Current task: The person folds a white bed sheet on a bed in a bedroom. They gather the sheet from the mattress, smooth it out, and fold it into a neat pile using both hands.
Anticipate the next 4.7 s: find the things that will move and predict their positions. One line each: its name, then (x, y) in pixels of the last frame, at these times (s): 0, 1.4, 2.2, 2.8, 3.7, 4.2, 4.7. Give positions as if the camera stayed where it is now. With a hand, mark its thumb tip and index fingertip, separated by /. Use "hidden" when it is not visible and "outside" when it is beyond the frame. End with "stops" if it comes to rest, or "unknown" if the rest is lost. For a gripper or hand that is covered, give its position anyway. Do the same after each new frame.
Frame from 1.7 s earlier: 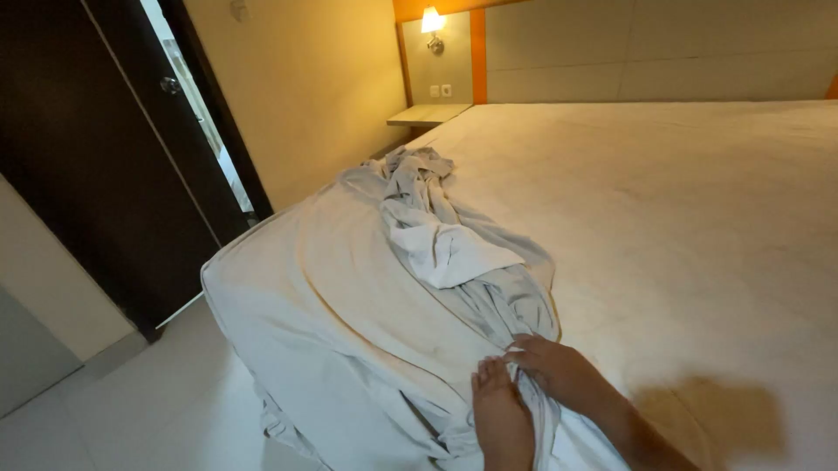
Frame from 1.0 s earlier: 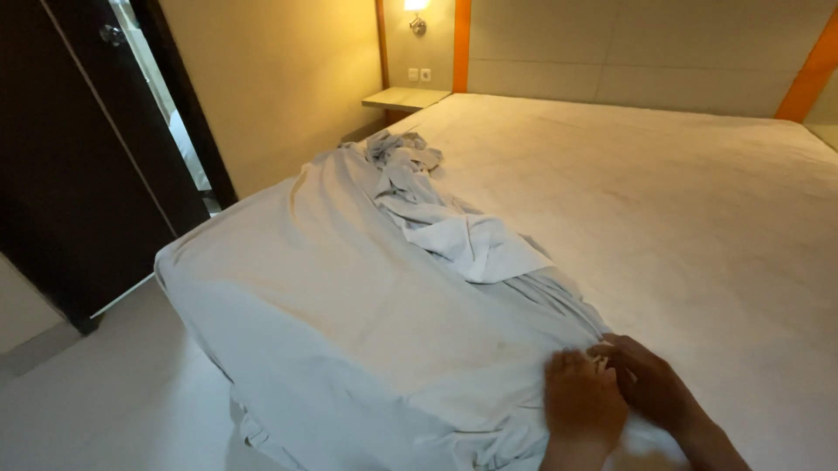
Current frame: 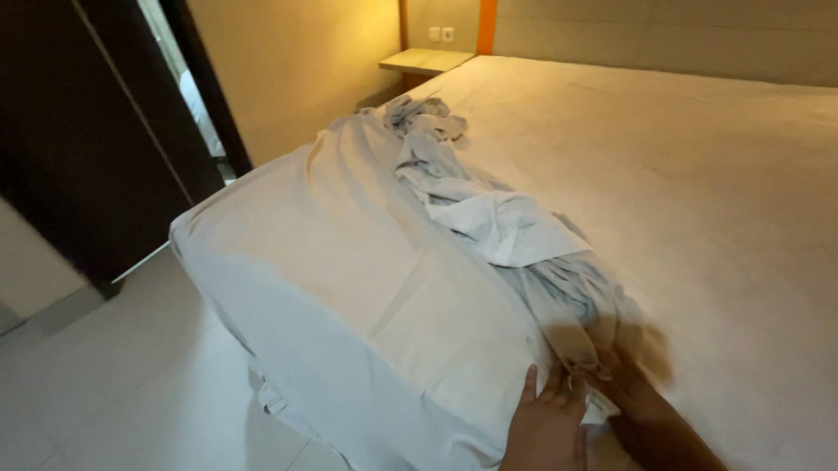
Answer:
white bed sheet: (399, 281) (425, 298) (410, 267) (392, 258) (381, 259) (374, 252) (334, 235)
left hand: (581, 439)/(577, 379) (695, 419)/(672, 366) (408, 350)/(377, 326) (383, 339)/(360, 321) (345, 347)/(303, 340) (316, 328)/(288, 314) (273, 308)/(256, 296)

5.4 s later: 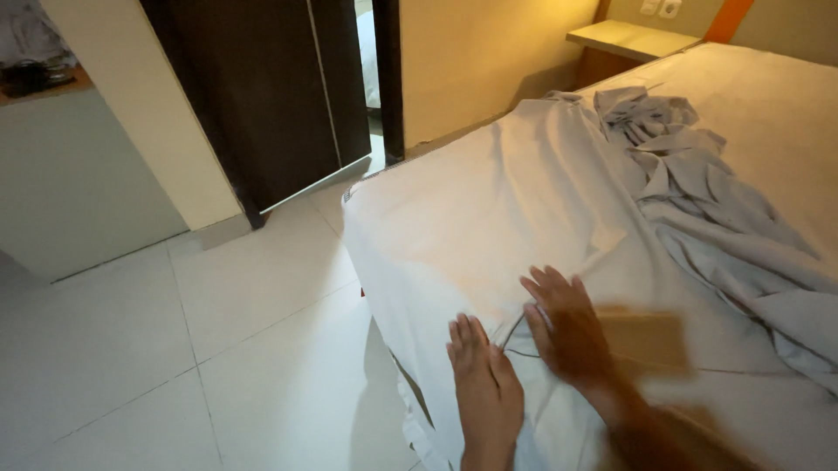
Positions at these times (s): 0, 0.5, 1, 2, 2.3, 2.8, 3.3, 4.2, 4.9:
white bed sheet: (576, 268) (553, 218) (549, 189) (538, 170) (533, 171) (507, 156) (513, 165) (560, 189) (517, 183)
left hand: (495, 348)/(472, 319) (449, 275)/(408, 259) (421, 254)/(389, 240) (384, 239)/(370, 233) (380, 240)/(364, 235) (378, 173)/(364, 164) (384, 178)/(365, 169) (402, 270)/(374, 258) (401, 209)/(382, 201)
right hand: (528, 312)/(525, 281) (465, 284)/(469, 251) (445, 271)/(444, 251) (414, 216)/(420, 184) (413, 218)/(406, 203) (414, 175)/(414, 165) (414, 181)/(415, 175) (461, 275)/(463, 258) (436, 201)/(435, 198)

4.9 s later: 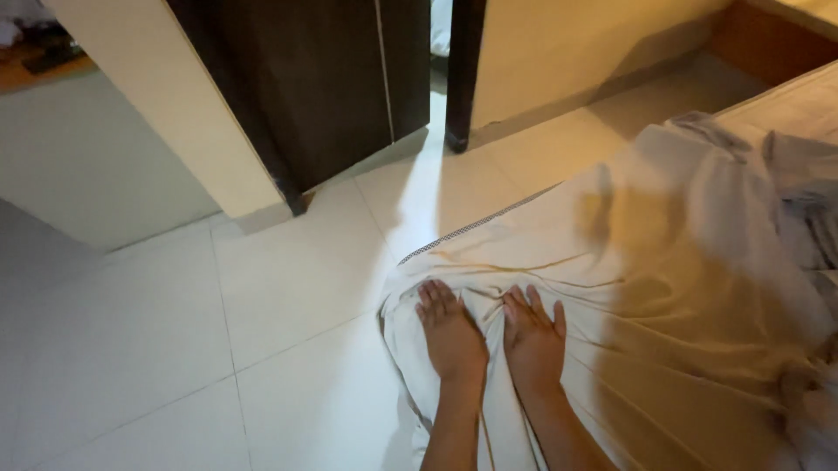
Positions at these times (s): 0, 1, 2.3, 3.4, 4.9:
white bed sheet: (628, 314) (580, 270) (682, 310) (615, 403) (627, 317)
left hand: (461, 305)/(438, 284) (482, 304)/(445, 278) (464, 313)/(440, 277) (495, 323)/(477, 281) (423, 282)/(405, 262)
right hand: (509, 310)/(507, 297) (514, 309)/(518, 288) (498, 313)/(518, 288) (525, 335)/(541, 317) (430, 286)/(435, 266)

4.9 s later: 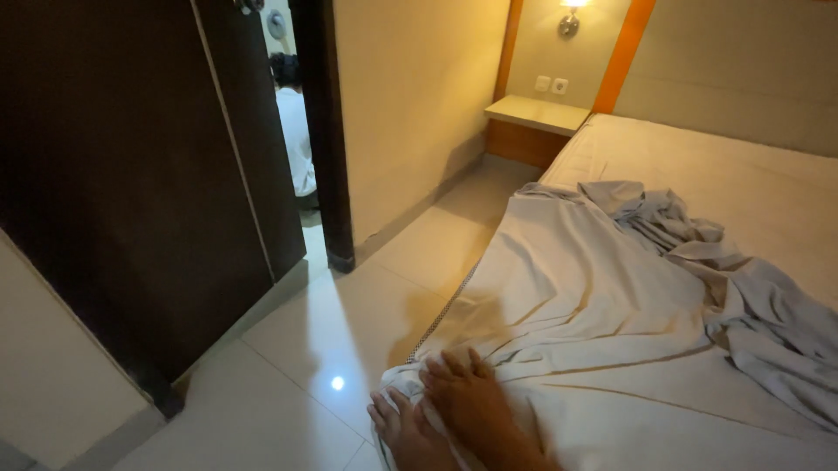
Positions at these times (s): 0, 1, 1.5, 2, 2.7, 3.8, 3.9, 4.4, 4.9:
white bed sheet: (622, 334) (603, 323) (608, 331) (549, 350) (556, 300) (598, 316) (601, 326) (606, 326) (572, 305)
left hand: (417, 402)/(387, 389) (490, 303)/(475, 285) (463, 372)/(435, 343) (431, 391)/(409, 368) (464, 286)/(449, 272) (476, 351)/(467, 333) (469, 385)/(456, 361) (471, 382)/(440, 350) (477, 284)/(465, 267)
right hand: (433, 400)/(427, 375) (526, 297)/(526, 291) (499, 336)/(474, 305) (468, 366)/(455, 351) (502, 280)/(502, 268) (494, 362)/(490, 327) (492, 396)/(488, 338) (499, 378)/(484, 351) (517, 275)/(505, 256)

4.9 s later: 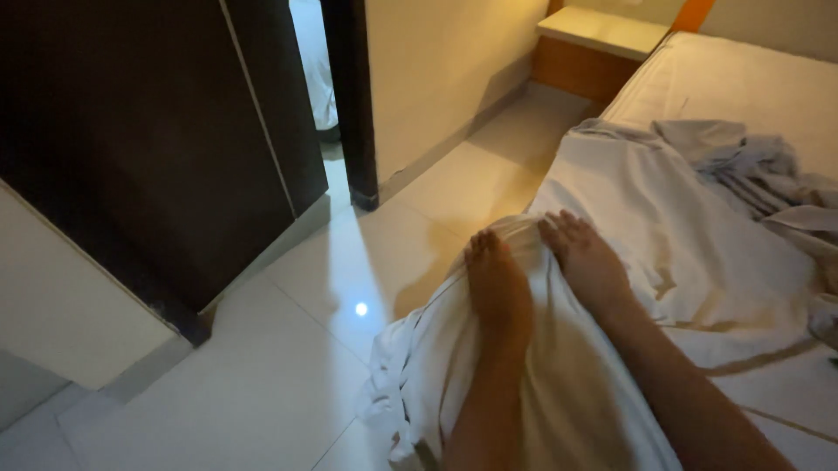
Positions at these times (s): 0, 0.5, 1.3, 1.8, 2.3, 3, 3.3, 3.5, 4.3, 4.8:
white bed sheet: (622, 294) (613, 292) (663, 349) (663, 348) (651, 332) (643, 355) (659, 361) (681, 372) (728, 387) (701, 394)
left hand: (505, 259)/(493, 236) (508, 344)/(482, 319) (485, 391)/(464, 362) (603, 324)/(576, 295) (597, 340)/(573, 309) (504, 398)/(483, 355) (508, 399)/(499, 362) (557, 378)/(545, 344) (622, 377)/(599, 335) (499, 380)/(477, 344)
right hand: (556, 250)/(544, 226) (546, 258)/(533, 244) (557, 425)/(536, 374) (673, 354)/(656, 312) (627, 367)/(617, 336) (508, 392)/(502, 361) (529, 387)/(511, 362) (571, 383)/(560, 352) (653, 394)/(646, 355) (514, 434)/(518, 396)

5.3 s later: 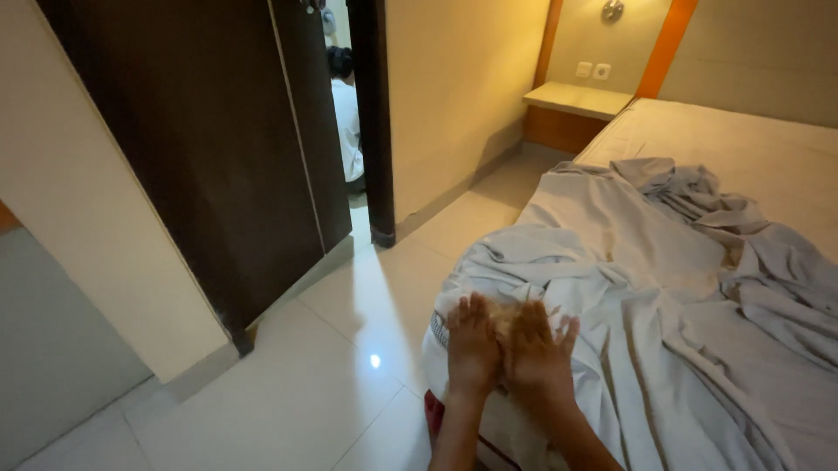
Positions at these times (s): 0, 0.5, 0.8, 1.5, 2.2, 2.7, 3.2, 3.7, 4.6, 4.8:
white bed sheet: (635, 314) (588, 311) (596, 316) (628, 313) (638, 309) (635, 295) (636, 298) (635, 311) (670, 326) (675, 342)
left hand: (494, 324)/(479, 297) (380, 381)/(366, 365) (400, 360)/(388, 345) (501, 332)/(480, 310) (522, 306)/(517, 287) (559, 287)/(548, 270) (474, 305)/(461, 289) (436, 335)/(428, 326) (463, 349)/(448, 329) (479, 351)/(456, 329)
right hand: (507, 345)/(518, 317) (395, 401)/(397, 369) (422, 376)/(421, 343) (513, 337)/(507, 324) (550, 307)/(544, 282) (597, 274)/(589, 252) (522, 326)/(519, 300) (468, 375)/(455, 349) (494, 394)/(494, 349) (506, 393)/(501, 361)

